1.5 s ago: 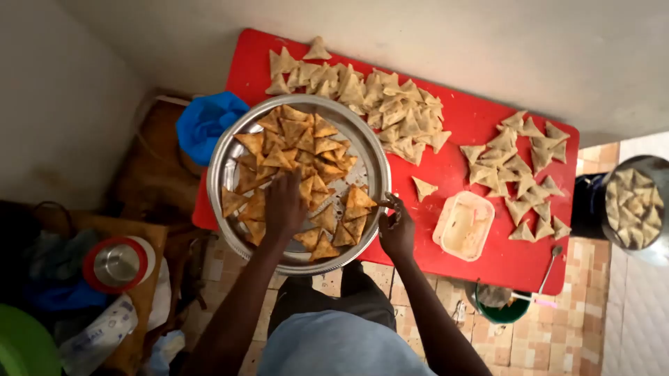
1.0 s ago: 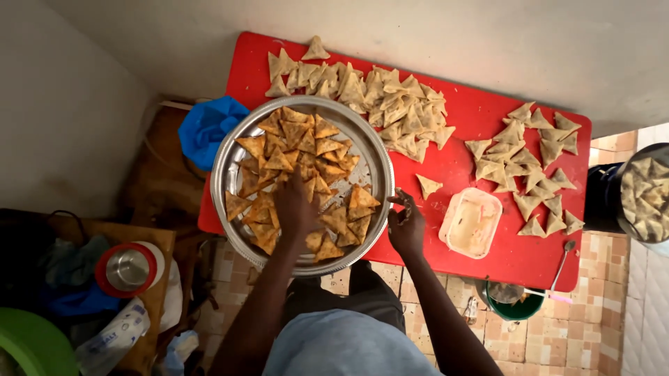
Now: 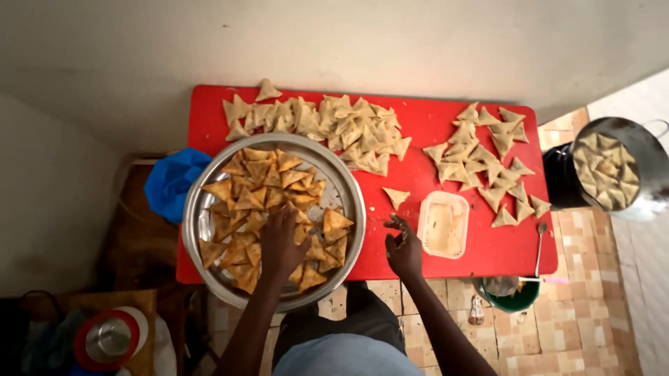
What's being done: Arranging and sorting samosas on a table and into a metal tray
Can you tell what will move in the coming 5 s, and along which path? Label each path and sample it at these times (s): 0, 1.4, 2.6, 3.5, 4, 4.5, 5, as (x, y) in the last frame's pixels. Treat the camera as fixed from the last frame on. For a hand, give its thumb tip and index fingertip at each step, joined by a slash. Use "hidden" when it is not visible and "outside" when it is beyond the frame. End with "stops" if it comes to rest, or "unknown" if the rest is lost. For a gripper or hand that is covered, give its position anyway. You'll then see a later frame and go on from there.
raw samosa: (395, 196) (402, 195) (563, 204) (592, 203) stops
left hand: (309, 241)/(297, 216) (389, 204)/(394, 187) (536, 217)/(523, 208) (526, 221)/(520, 218) (449, 166)/(443, 164) (446, 188)/(442, 182) (448, 185)/(444, 180)
right hand: (389, 237)/(390, 215) (521, 237)/(525, 217) (556, 222)/(560, 221) (557, 243)/(558, 234) (457, 245)/(446, 223) (440, 245)/(432, 231) (559, 229)/(559, 215)

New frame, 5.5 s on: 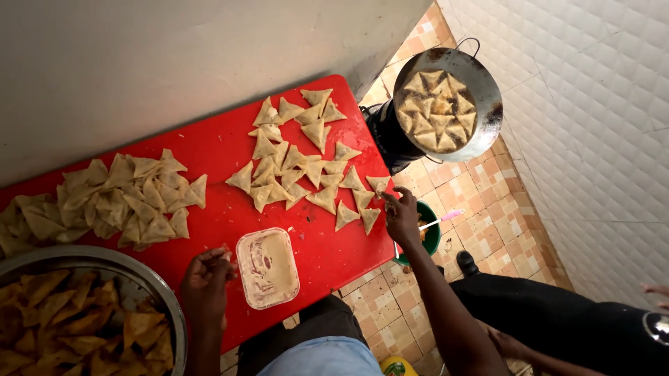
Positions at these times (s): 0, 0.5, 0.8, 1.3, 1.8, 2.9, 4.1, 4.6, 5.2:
plastic tub of flour paste: (268, 268) (268, 268) (268, 268) (268, 268) (268, 268) (268, 268) (269, 262) (332, 259) (331, 267)
left hand: (225, 258)/(222, 251) (230, 253)/(226, 246) (233, 250)/(230, 243) (235, 251)/(231, 243) (235, 251)/(231, 242) (216, 280)/(213, 275) (108, 370)/(110, 363) outside/(104, 369) (173, 324)/(172, 315)
right hand: (390, 208)/(381, 192) (390, 206)/(380, 191) (389, 206)/(384, 187) (393, 212)/(380, 193) (391, 208)/(385, 187) (358, 226)/(350, 209) (291, 272)/(298, 274) (354, 269)/(360, 273) (282, 266)/(275, 244)

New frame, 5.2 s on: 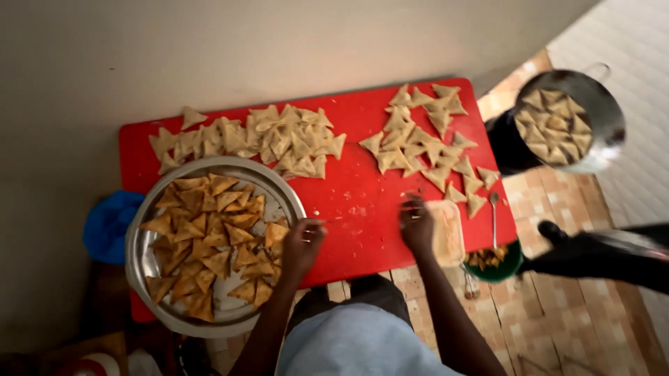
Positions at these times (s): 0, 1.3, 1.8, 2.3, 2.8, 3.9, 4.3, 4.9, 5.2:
raw samosa: hidden (317, 134) (354, 134) (387, 133) (393, 134) hidden hidden hidden hidden
raw samosa: hidden hidden hidden hidden (312, 120) (386, 111) stops
raw samosa: hidden hidden hidden hidden hidden hidden (349, 115) (370, 116) (370, 116)
left hand: (325, 228)/(321, 223) (320, 149)/(316, 145) (351, 130)/(342, 128) (387, 144)/(387, 127) (306, 122)/(317, 115) (352, 110)/(350, 106) (346, 120)/(347, 112) (346, 131)/(347, 124) (338, 151)/(345, 144)
right hand: (407, 214)/(406, 194) (352, 186)/(350, 174) (353, 184)/(350, 173) (355, 196)/(357, 193) (354, 183)/(350, 171) stops

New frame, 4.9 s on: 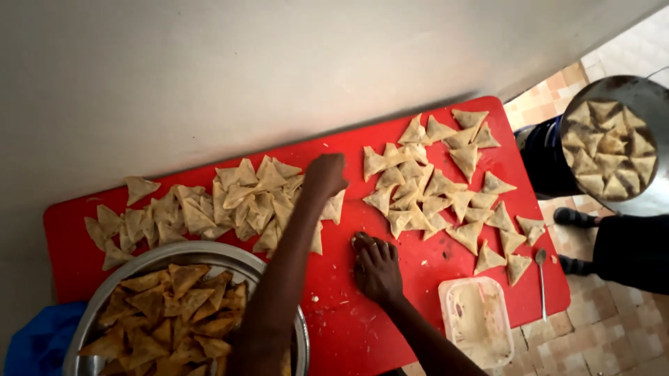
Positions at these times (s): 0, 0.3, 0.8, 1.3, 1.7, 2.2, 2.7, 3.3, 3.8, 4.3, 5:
raw samosa: (333, 208) (337, 211) (338, 215) (373, 220) (367, 214) stops
raw samosa: hidden hidden hidden hidden (312, 239) (312, 239) (312, 239) (316, 246) (374, 306) (400, 320) (418, 345)
left hand: (341, 179)/(342, 167) (333, 205)/(341, 193) (333, 205)/(340, 202) (371, 219)/(382, 202) (312, 227)/(310, 216) outside/(364, 363) (353, 362)/(348, 349) (344, 309)/(345, 302) (378, 315)/(374, 308) (401, 330)/(398, 315) (417, 337)/(418, 331)
right hand: (358, 259)/(354, 246) (358, 257)/(353, 245) (358, 257)/(352, 241) (356, 258)/(355, 250) (360, 258)/(355, 243) (357, 260)/(353, 239) (321, 248)/(330, 234) (327, 247)/(338, 225) (434, 327)/(433, 301) (470, 340)/(468, 309) (483, 374)/(469, 363)

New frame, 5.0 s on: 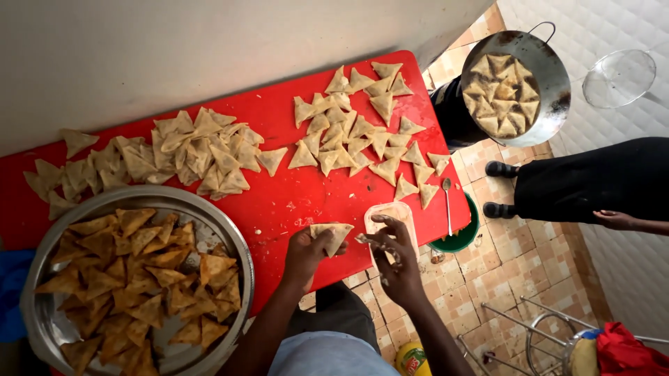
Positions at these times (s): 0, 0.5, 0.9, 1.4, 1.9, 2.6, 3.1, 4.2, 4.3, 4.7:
raw samosa: (331, 236) (331, 242) (327, 239) (323, 237) (282, 159) (292, 126) stops
raw samosa: hidden hidden hidden hidden hidden hidden (252, 119) (341, 181) stops
raw samosa: hidden hidden hidden hidden hidden hidden hidden (253, 176) (267, 186) (337, 200)
left hand: (333, 231)/(335, 230) (333, 238)/(339, 231) (326, 234)/(334, 229) (322, 230)/(329, 231) (286, 161)/(288, 158) (234, 106)/(239, 108) (268, 129)/(259, 126) (252, 171)/(249, 172) (270, 181)/(265, 182) (344, 220)/(342, 213)
right hand: (374, 243)/(362, 235) (366, 252)/(351, 239) (379, 252)/(354, 239) (366, 256)/(343, 244) (401, 247)/(391, 229) (431, 229)/(424, 214) (403, 228)/(396, 208) (310, 209)/(301, 195) (316, 215)/(307, 200) (335, 197)/(326, 183)

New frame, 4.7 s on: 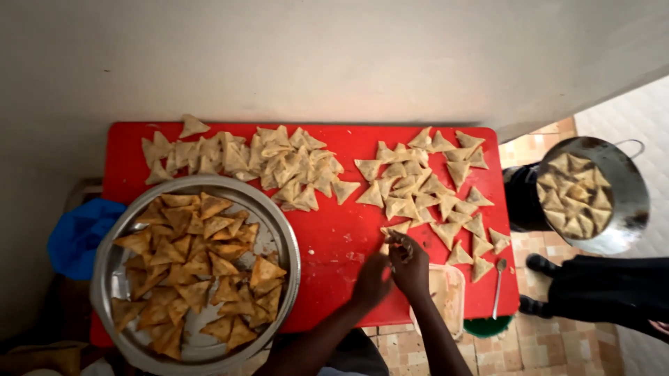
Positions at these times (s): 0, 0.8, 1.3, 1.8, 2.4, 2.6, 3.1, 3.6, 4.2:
raw samosa: (307, 197) (309, 198) (336, 216) (373, 233) (377, 246) stops
raw samosa: (344, 190) (338, 191) (406, 233) (423, 245) (424, 252) stops
left hand: (391, 271)/(391, 264) (311, 207)/(309, 200) (332, 217)/(332, 203) (370, 243)/(369, 229) (330, 296)/(326, 281) unknown
right hand: (394, 247)/(388, 231) (344, 200)/(343, 176) (407, 233)/(412, 221) (430, 252)/(435, 232) (454, 285)/(450, 261) (492, 306)/(492, 268) (417, 367)/(432, 320) (457, 361)/(460, 345) (482, 326)/(482, 311)

